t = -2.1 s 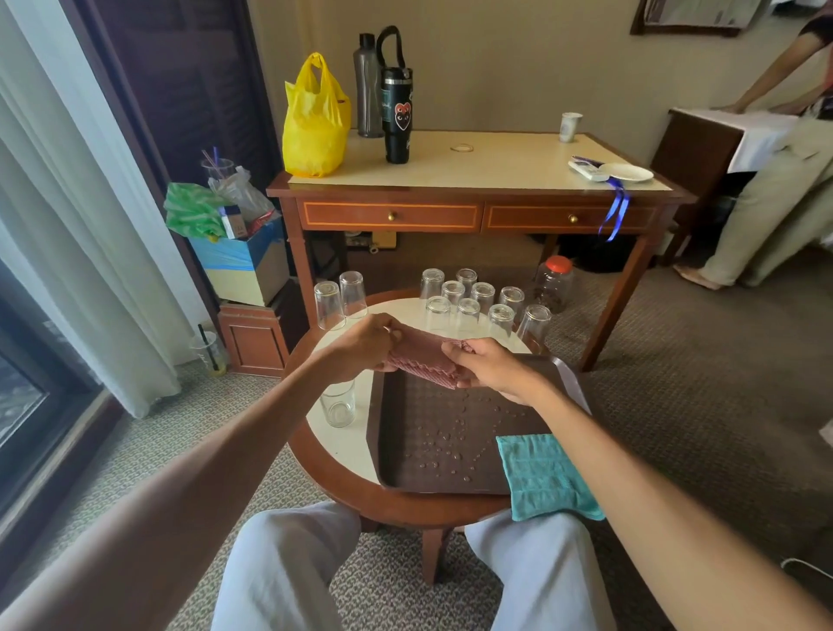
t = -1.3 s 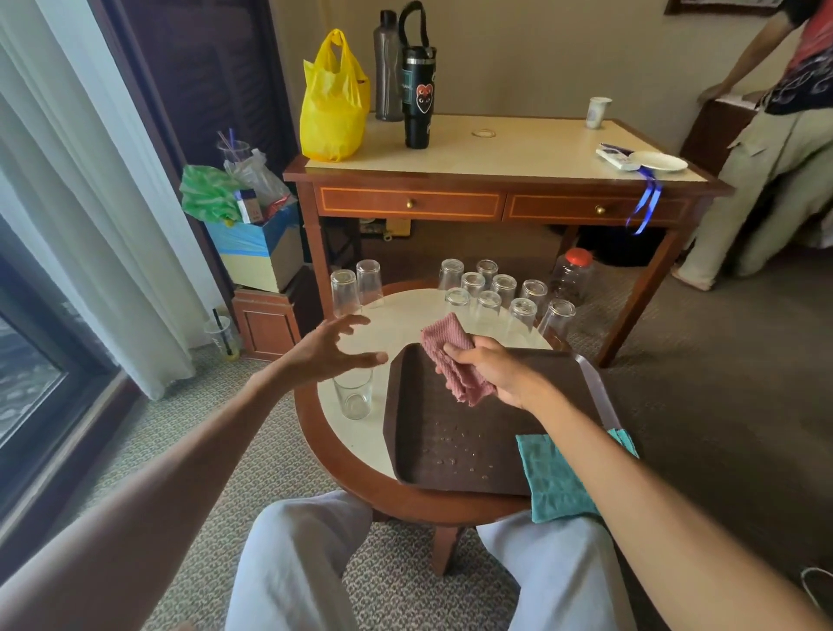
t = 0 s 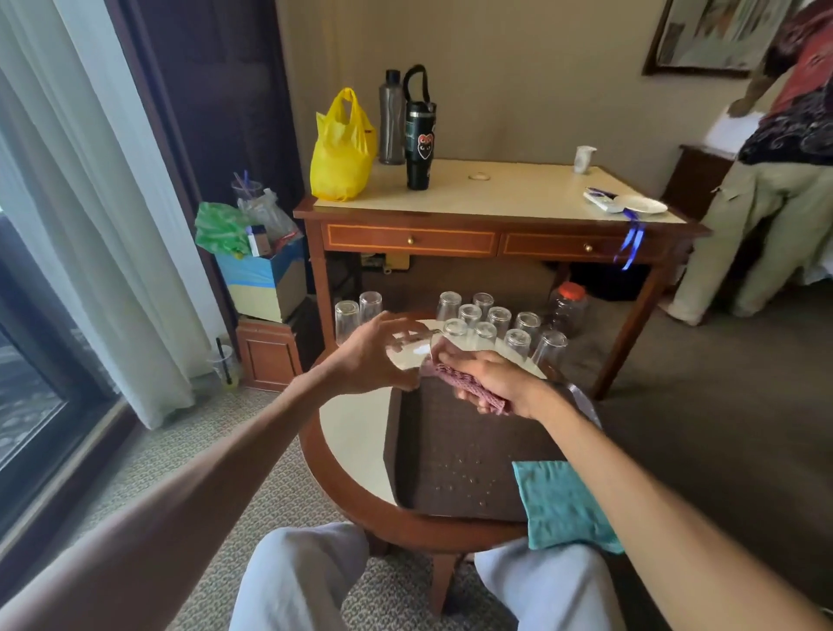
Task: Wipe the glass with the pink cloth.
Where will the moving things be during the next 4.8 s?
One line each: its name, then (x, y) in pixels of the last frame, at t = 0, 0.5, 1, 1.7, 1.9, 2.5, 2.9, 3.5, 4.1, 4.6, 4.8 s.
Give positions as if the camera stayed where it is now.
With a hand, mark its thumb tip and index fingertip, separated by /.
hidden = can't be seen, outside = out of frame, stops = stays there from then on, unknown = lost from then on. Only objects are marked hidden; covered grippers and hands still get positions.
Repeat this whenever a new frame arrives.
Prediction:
pink cloth: (462, 377) (495, 382) (461, 372) (455, 351) (457, 350) (467, 339) (451, 327) (452, 326) (463, 338) (459, 326) (464, 339)
clear drinking glass: (411, 349) (447, 352) (443, 357) (447, 351) (452, 351) (459, 324) (447, 326) (446, 325) (457, 316) (456, 324) (458, 314)
left hand: (416, 379)/(424, 329) (450, 360)/(445, 305) (436, 317)/(443, 330) (434, 310)/(450, 341) (443, 320)/(451, 344) (438, 284)/(446, 301) (433, 302)/(444, 315) (441, 292)/(451, 306) (444, 275)/(446, 293) (441, 290)/(452, 304) (445, 273)/(445, 291)
right hand: (440, 356)/(442, 375) (468, 361)/(464, 361) (444, 356)/(456, 369) (478, 325)/(482, 341) (477, 326)/(481, 338) (470, 329)/(467, 353) (484, 309)/(482, 324) (483, 309)/(481, 323) (449, 323)/(452, 359) (498, 308)/(491, 316) (452, 307)/(446, 363)

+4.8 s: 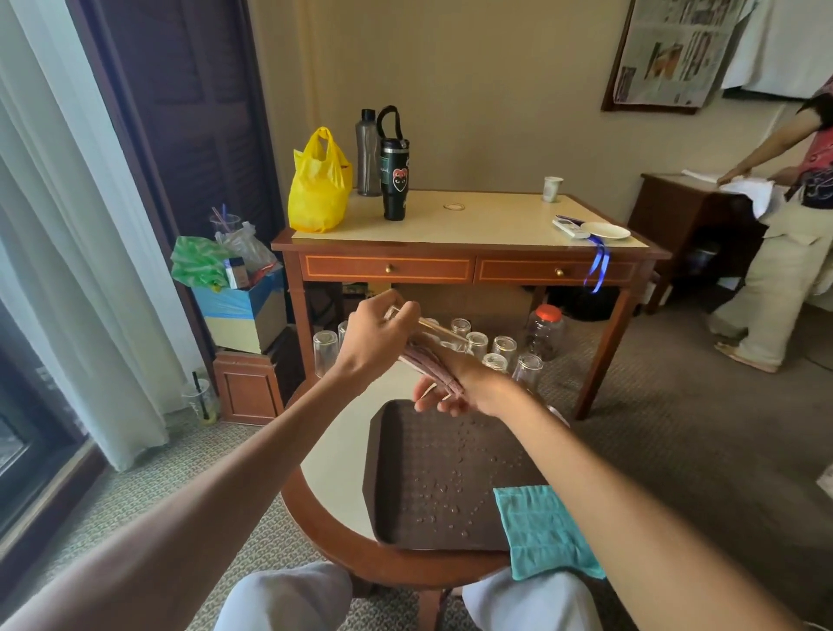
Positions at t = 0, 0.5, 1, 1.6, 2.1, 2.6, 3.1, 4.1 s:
pink cloth: (433, 368) (421, 356) (431, 375) (432, 376) (419, 366) (421, 352) (426, 355) (426, 337)
clear drinking glass: (424, 345) (418, 359) (425, 355) (424, 361) (413, 366) (418, 349) (417, 332) (421, 333)
left hand: (412, 305)/(413, 322) (413, 324)/(422, 345) (410, 314)/(418, 330) (416, 320)/(413, 340) (413, 330)/(422, 342) (411, 304)/(418, 322) (408, 291)/(407, 309) (411, 290)/(420, 309)
right hand: (421, 338)/(417, 393) (454, 347)/(463, 352) (418, 350)/(426, 388) (418, 359)/(430, 396) (450, 351)/(444, 351) (437, 350)/(437, 370) (414, 334)/(409, 374) (445, 327)/(443, 349)

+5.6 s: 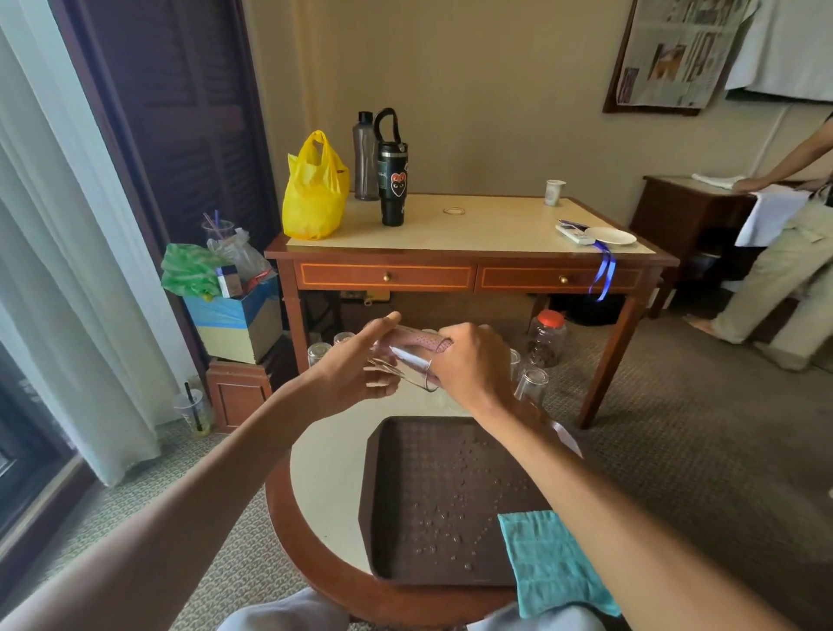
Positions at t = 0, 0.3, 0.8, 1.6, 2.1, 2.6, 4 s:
pink cloth: (414, 349) (410, 363) (417, 380) (411, 355) (416, 346) (418, 350) (508, 366)
clear drinking glass: (405, 355) (390, 346) (353, 327) (342, 372) (357, 371) stops
clear drinking glass: (446, 351) (446, 351) (446, 351) hidden hidden hidden (434, 374)
left hand: (399, 318)/(407, 352) (382, 314)/(388, 329) (334, 306)/(342, 316) (359, 375)/(341, 357) (367, 368)/(354, 343) (360, 370)/(349, 339) (438, 378)/(424, 353)
right hand: (426, 340)/(437, 360) (394, 346)/(406, 363) (407, 363)/(412, 372) (409, 344)/(410, 349) (403, 312)/(402, 331) (400, 321)/(403, 339) (524, 331)/(516, 346)

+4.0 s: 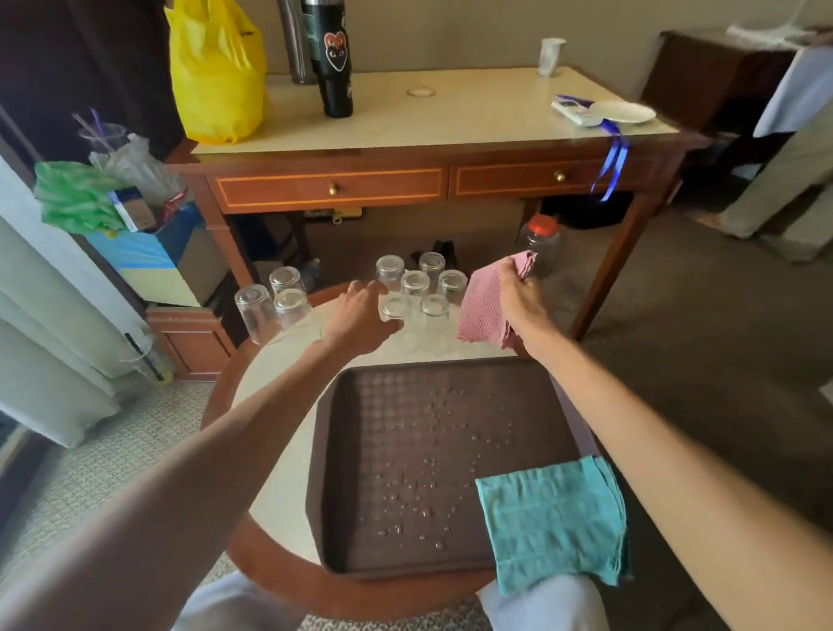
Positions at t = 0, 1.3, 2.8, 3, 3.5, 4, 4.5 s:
pink cloth: (489, 304) (472, 306) (451, 318) (439, 320) (423, 313) (422, 317) (394, 300)
clear drinking glass: (394, 320) (382, 358) (410, 375) (399, 368) (395, 332) (389, 339) (365, 328)
left hand: (401, 323)/(383, 292) (393, 325)/(356, 290) (424, 294)/(381, 247) (420, 293)/(389, 260) (426, 250)/(402, 240) (414, 261)/(387, 248) (363, 252)/(377, 271)
right hand: (510, 258)/(500, 276) (490, 258)/(482, 276) (464, 250)/(439, 296) (444, 236)/(415, 281) (476, 220)/(410, 270) (490, 198)/(394, 269) (440, 233)/(381, 256)

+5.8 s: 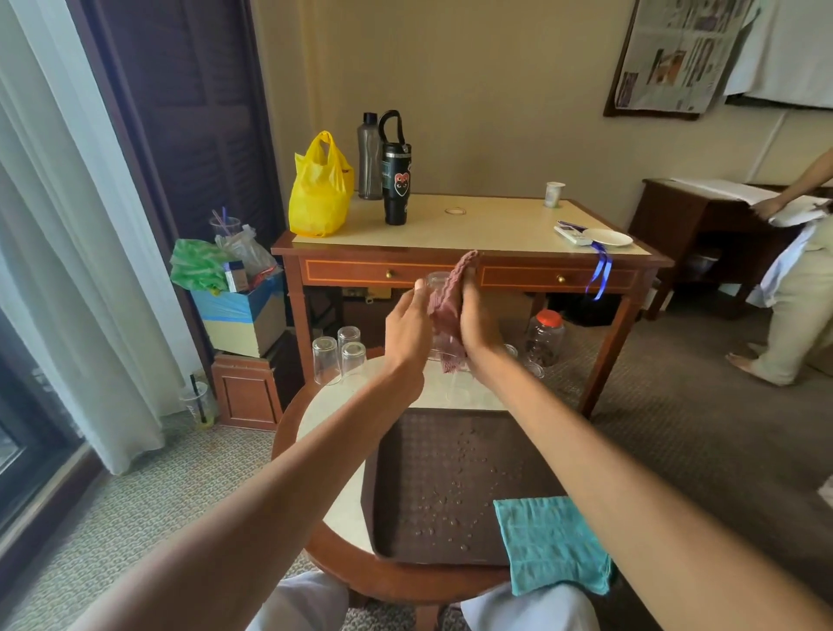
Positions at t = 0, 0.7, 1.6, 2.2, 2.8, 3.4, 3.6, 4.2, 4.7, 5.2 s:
pink cloth: (450, 310) (453, 317) (441, 347) (437, 334) (435, 298) (438, 269) (447, 246) (456, 255) (448, 248) (426, 289)
clear drinking glass: (439, 316) (444, 325) (434, 323) (430, 301) (435, 253) (437, 238) (431, 244) (443, 251) (434, 245) (434, 262)
left hand: (428, 282)/(446, 287) (422, 290)/(435, 303) (434, 297)/(442, 314) (436, 270)/(435, 287) (435, 223)/(435, 237) (433, 216)/(433, 223) (418, 224)/(434, 225) (428, 222)/(452, 223) (411, 225)/(440, 232) (416, 232)/(422, 245)
right hand: (468, 268)/(427, 287) (459, 277)/(432, 299) (461, 301)/(424, 320) (461, 277)/(418, 295) (457, 243)/(420, 248) (459, 228)/(436, 229) (456, 194)/(437, 219) (479, 192)/(434, 225) (457, 193)/(433, 223) (434, 248)/(427, 260)

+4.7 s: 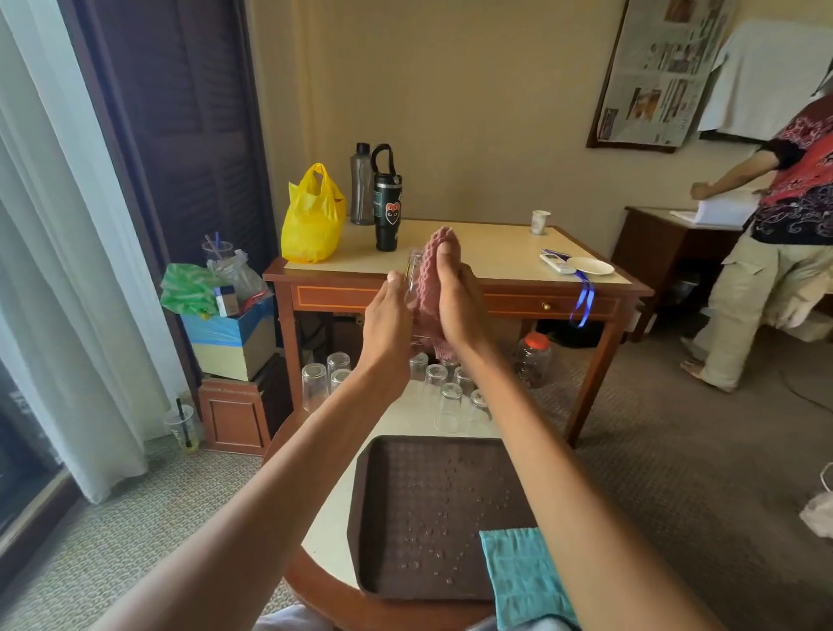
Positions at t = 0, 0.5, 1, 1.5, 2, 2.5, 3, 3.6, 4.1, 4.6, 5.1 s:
pink cloth: (432, 291) (411, 329) (414, 338) (415, 334) (421, 311) (407, 320) (423, 363) (443, 380) (451, 370) (465, 383) (455, 355)
clear drinking glass: (419, 289) (419, 303) (410, 306) (406, 299) (405, 305) (403, 310) (403, 315) (411, 330) (427, 338) (447, 340) (435, 343)
left hand: (398, 270)/(425, 277) (402, 276)/(408, 287) (400, 281)/(413, 298) (399, 265)/(400, 287) (384, 273)/(409, 286) (382, 281)/(398, 295) (400, 283)/(409, 314) (425, 310)/(428, 329) (446, 319)/(431, 324) (459, 312)/(436, 315) (423, 306)/(427, 318)
right hand: (440, 242)/(419, 266) (419, 291)/(413, 300) (429, 295)/(397, 321) (430, 277)/(392, 315) (429, 261)/(396, 301) (404, 285)/(410, 293) (432, 304)/(395, 338) (481, 339)/(434, 357) (479, 320)/(433, 342) (458, 335)/(434, 365) (478, 311)/(442, 341)

